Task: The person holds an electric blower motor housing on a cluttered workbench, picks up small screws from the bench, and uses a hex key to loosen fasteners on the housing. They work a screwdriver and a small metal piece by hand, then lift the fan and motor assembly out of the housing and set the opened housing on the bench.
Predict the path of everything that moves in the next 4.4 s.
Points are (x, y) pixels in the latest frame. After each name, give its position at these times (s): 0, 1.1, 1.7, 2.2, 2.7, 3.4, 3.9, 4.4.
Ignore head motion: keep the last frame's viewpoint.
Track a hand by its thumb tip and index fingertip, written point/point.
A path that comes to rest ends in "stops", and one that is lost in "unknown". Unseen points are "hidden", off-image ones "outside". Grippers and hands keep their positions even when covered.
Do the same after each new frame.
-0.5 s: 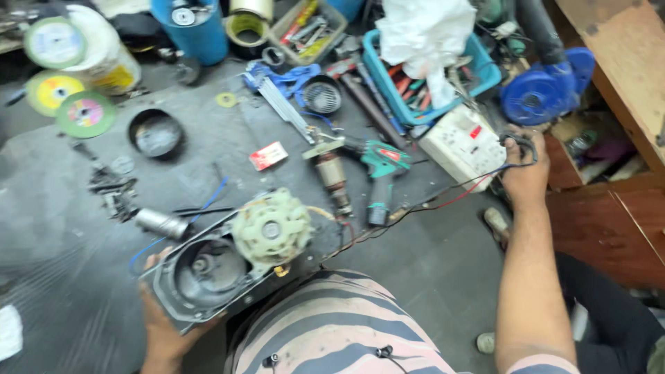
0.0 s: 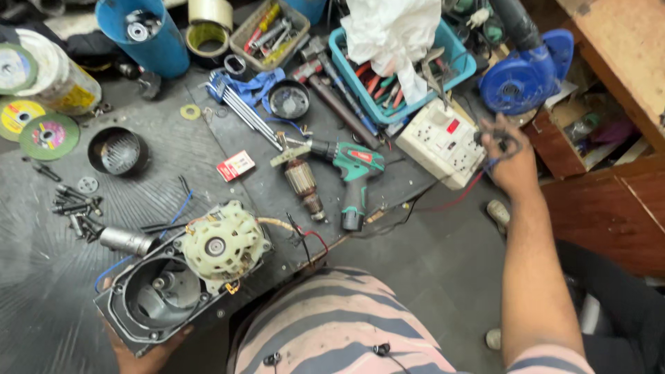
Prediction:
black motor housing with cream motor assembly: (185, 272) (184, 277) (190, 273) (202, 265) (197, 261) (204, 265) (206, 263) (201, 267)
black power plug with red and black wires: (500, 143) (483, 149) hidden hidden hidden (464, 147) stops
left hand: (202, 316)/(145, 272) (196, 320)/(132, 278) (176, 344)/(82, 280) (174, 341)/(104, 274) (174, 335)/(105, 273) (176, 340)/(109, 273) (174, 341)/(112, 273) (170, 345)/(109, 268)
right hand: (479, 132)/(482, 121) (468, 145)/(479, 138) (414, 146)/(460, 122) unknown

